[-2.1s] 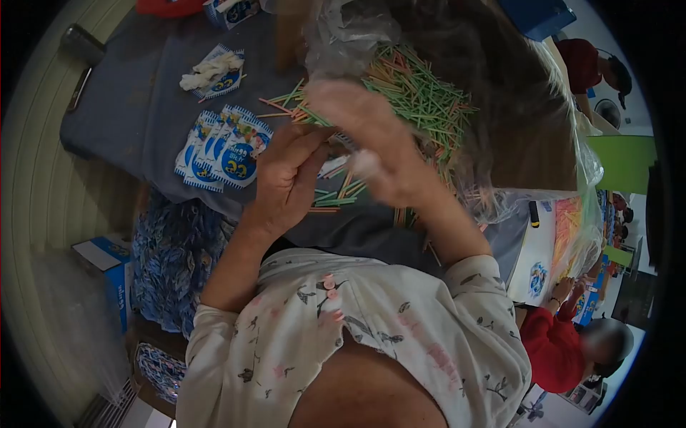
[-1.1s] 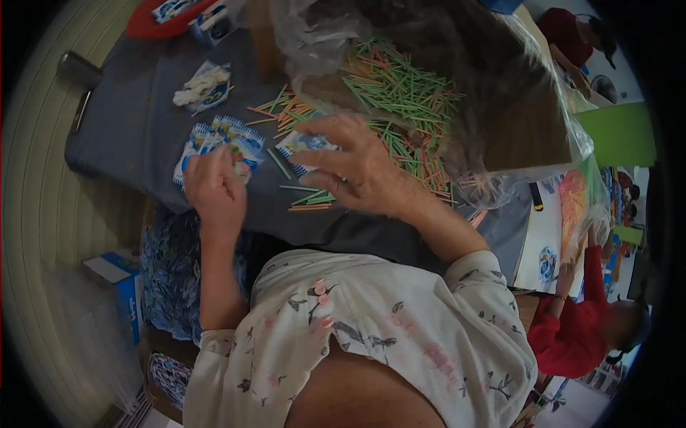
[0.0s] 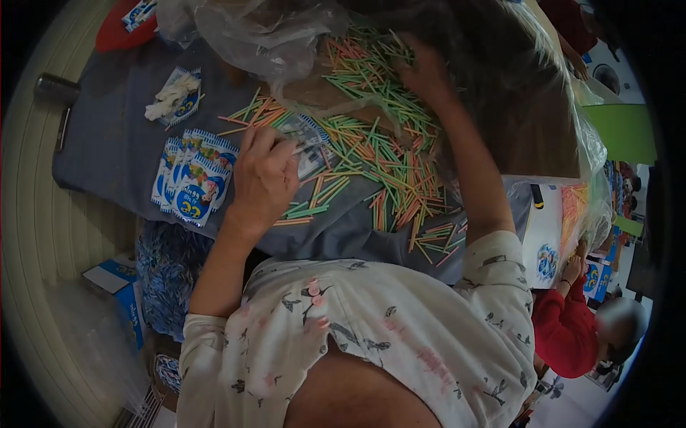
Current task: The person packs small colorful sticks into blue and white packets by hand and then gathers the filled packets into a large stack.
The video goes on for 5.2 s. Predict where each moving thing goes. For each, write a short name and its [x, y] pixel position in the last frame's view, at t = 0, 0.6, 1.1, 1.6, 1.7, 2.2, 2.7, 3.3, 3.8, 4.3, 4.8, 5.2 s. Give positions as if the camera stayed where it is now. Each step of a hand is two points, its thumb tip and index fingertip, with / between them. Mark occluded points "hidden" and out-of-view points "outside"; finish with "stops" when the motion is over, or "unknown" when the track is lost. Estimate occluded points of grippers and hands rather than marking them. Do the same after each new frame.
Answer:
blue and white packet: [301, 144] [301, 144] [303, 138] [308, 133] [314, 121] [331, 126] [356, 96] [376, 68] [388, 71] [315, 150] [209, 189] [209, 189]
bunch of colorful sticks: [401, 50] [399, 73] [455, 49] [453, 71] [459, 70] [447, 73] [440, 85] [416, 51] [401, 69] hidden hidden hidden
left hand: [291, 161]/[294, 147] [289, 167]/[293, 159] [281, 166]/[286, 157] [285, 160]/[289, 153] [296, 151]/[298, 144] [306, 143]/[299, 138] [356, 111]/[351, 106] [380, 76]/[375, 67] [379, 74]/[380, 71] [302, 143]/[299, 146] [304, 183]/[296, 161] [309, 175]/[304, 167]
right hand: [390, 66]/[390, 35] [395, 79]/[392, 51] [425, 40]/[420, 37] [456, 43]/[428, 36] [472, 46]/[445, 34] [443, 50]/[406, 42] [436, 57]/[390, 49] [394, 38]/[369, 31] [436, 32]/[392, 5] [344, 140]/[310, 77] [358, 57]/[365, 37] [390, 65]/[393, 61]

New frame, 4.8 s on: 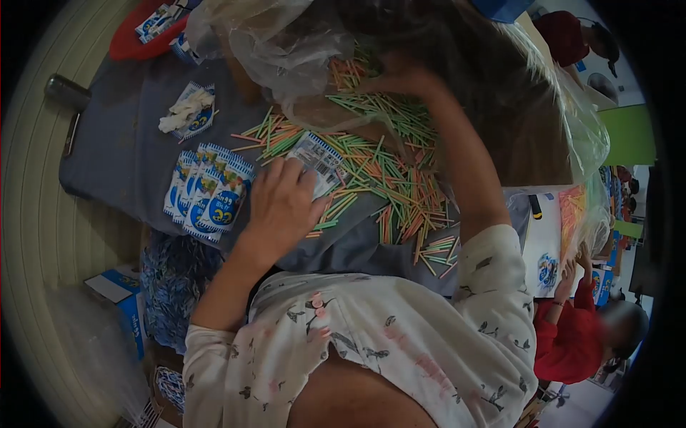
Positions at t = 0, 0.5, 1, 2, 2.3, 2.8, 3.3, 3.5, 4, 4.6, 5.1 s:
blue and white packet: [318, 163] [318, 163] [318, 163] [318, 163] [314, 164] [311, 161] [396, 115] [406, 105] [396, 105] [390, 99] [393, 97]
bunch of colorful sticks: hidden hidden [407, 82] [428, 78] [450, 81] [418, 91] [480, 98] [463, 89] [445, 77] [451, 87] [441, 79]
left hand: [315, 198]/[309, 177] [319, 191]/[315, 183] [320, 186]/[319, 169] [305, 192]/[311, 178] [308, 190]/[309, 184] [303, 181]/[301, 185] [367, 131]/[367, 120] [386, 124]/[387, 115] [375, 124]/[376, 116] [379, 124]/[375, 119] [384, 115]/[379, 109]
right hand: [364, 79]/[370, 59] [394, 86]/[396, 82] [414, 93]/[414, 73] [412, 79]/[416, 77] [428, 68]/[423, 62] [405, 82]/[416, 77] [490, 66]/[436, 42] [458, 63]/[399, 57] [440, 53]/[397, 71] [453, 54]/[394, 61] [404, 59]/[376, 67]

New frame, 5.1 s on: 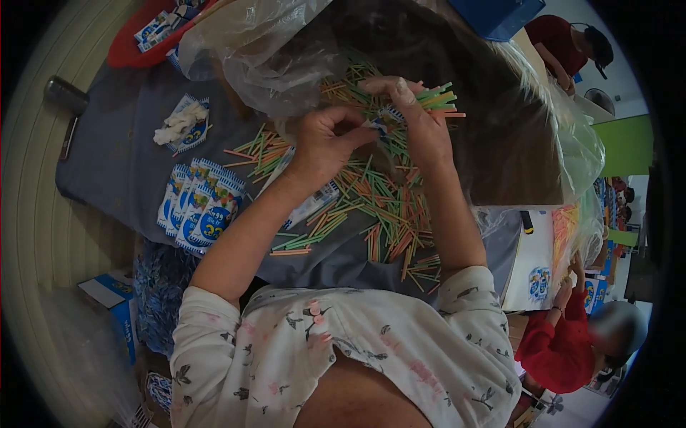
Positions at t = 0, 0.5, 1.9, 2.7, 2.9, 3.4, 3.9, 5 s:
blue and white packet: [382, 120] [403, 111] [223, 235] stops
blue and white packet: [311, 203] [311, 203] [311, 203] [304, 180] [303, 178] [355, 150] [355, 142] [369, 139]
bunch of colorful sticks: [431, 102] [415, 109] hidden hidden hidden hidden hidden hidden
bunch of colorful sticks: hidden hidden hidden [426, 96] [432, 106] [442, 124] [414, 130] [414, 118]
left hand: [373, 136]/[369, 130] [398, 126]/[403, 116] [308, 202]/[306, 190] [299, 200]/[300, 199] [292, 202]/[295, 196] [338, 168]/[333, 157] [353, 154]/[352, 146] [355, 152]/[355, 141]
right hand: [394, 82]/[367, 88] [434, 66]/[387, 54] [349, 56]/[348, 39] [405, 92]/[399, 86] [413, 99]/[410, 93] [436, 92]/[402, 90] [406, 106]/[346, 109] [423, 84]/[358, 102]

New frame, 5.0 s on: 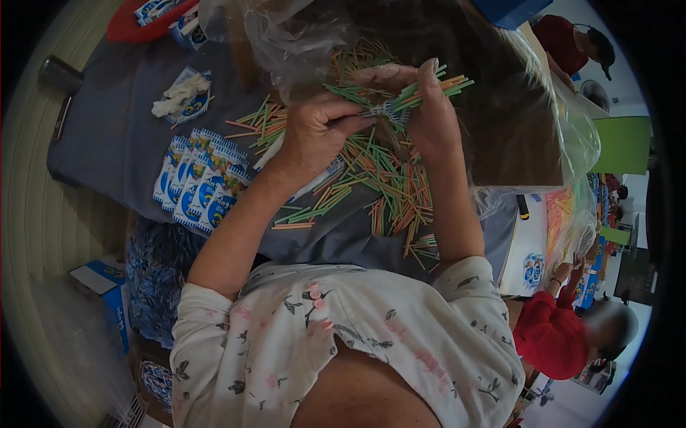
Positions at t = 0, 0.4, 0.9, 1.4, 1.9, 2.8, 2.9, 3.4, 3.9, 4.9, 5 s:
blue and white packet: [378, 111] [379, 101] [393, 93] [367, 134] [253, 179] [228, 200] stops
blue and white packet: [313, 171] [313, 171] [313, 171] [313, 171] [313, 171] [313, 171] [313, 171] [313, 171] [313, 171] [311, 155] [313, 158]
bunch of colorful sticks: [427, 91] [429, 89] [403, 86] hidden hidden hidden hidden hidden hidden hidden hidden
bunch of colorful sticks: hidden hidden hidden hidden hidden hidden [437, 106] [419, 86] [435, 101] [444, 84] [451, 89]
left hand: [365, 123]/[365, 112] [368, 111]/[372, 102] [378, 105]/[382, 96] [343, 150]/[344, 138] [276, 180]/[272, 162] [314, 182]/[316, 161] [314, 182]/[316, 163] [307, 173]/[306, 164] [304, 177]/[306, 168] stops
right hand: [436, 59]/[371, 73] [393, 70]/[361, 68] [457, 48]/[417, 23] [440, 85]/[433, 71] [427, 122]/[423, 81] [428, 125]/[425, 95] [428, 119]/[430, 89] [403, 92]/[413, 78] [417, 94]/[416, 91] [434, 89]/[430, 88] [436, 84]/[434, 84]

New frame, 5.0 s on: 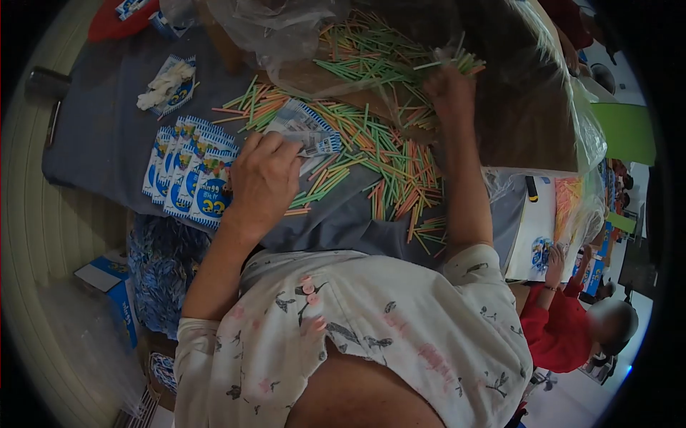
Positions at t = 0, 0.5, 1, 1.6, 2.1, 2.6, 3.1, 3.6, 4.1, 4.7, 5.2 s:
blue and white packet: [307, 139] [349, 126] [378, 95] [406, 85] [244, 181] [229, 198] stops
blue and white packet: hidden hidden hidden [304, 133] [304, 133] [304, 133] [304, 133] [304, 133] [310, 132] [349, 108] [356, 102]
bunch of colorful sticks: [456, 62] [464, 72] [473, 78] [424, 78] hidden hidden hidden hidden hidden hidden hidden
bunch of colorful sticks: hidden hidden hidden hidden hidden hidden hidden [439, 48] [424, 75] [469, 78] [448, 99]
left hand: [296, 161]/[295, 155] [325, 145]/[322, 135] [364, 119]/[362, 108] [393, 109]/[396, 91] [244, 186]/[246, 173] [324, 161]/[313, 143] [306, 147]/[302, 144] [304, 161]/[309, 147] [297, 158]/[302, 149] [330, 130]/[325, 120] [343, 129]/[329, 120]
right hand: [440, 56]/[437, 57] [446, 51]/[430, 48] [483, 53]/[441, 45] [461, 58]/[424, 18] [375, 130]/[352, 86] [409, 70]/[371, 26] [409, 79]/[401, 58] [426, 64]/[426, 53] [404, 63]/[400, 66] [491, 58]/[429, 46] [481, 74]/[393, 66]

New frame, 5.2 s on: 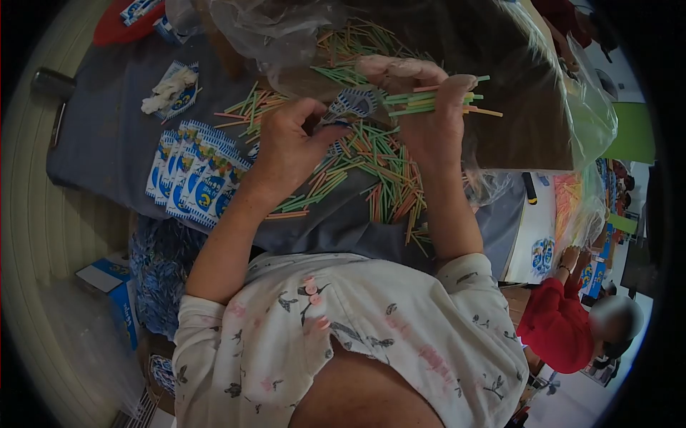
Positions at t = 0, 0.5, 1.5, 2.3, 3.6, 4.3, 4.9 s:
blue and white packet: [349, 106] [351, 121] [370, 71] [278, 194] [181, 207] [146, 226] hidden
bunch of colorful sticks: [437, 101] [410, 89] [395, 55] hidden hidden hidden hidden
stack of blue and white packets: [196, 172] [196, 172] [196, 172] [196, 172] [192, 168] [170, 189] [184, 176]
left hand: [340, 132]/[326, 124] [340, 135]/[332, 122] [378, 89]/[380, 74] [297, 187]/[291, 180] [189, 175]/[164, 130] [172, 217]/[125, 179] [182, 212]/[102, 165]
right hand: [470, 75]/[384, 70] [413, 57]/[342, 79] [374, 51]/[356, 36] [306, 197]/[291, 135] [212, 209]/[208, 185] [191, 222]/[193, 160] [199, 211]/[166, 149]

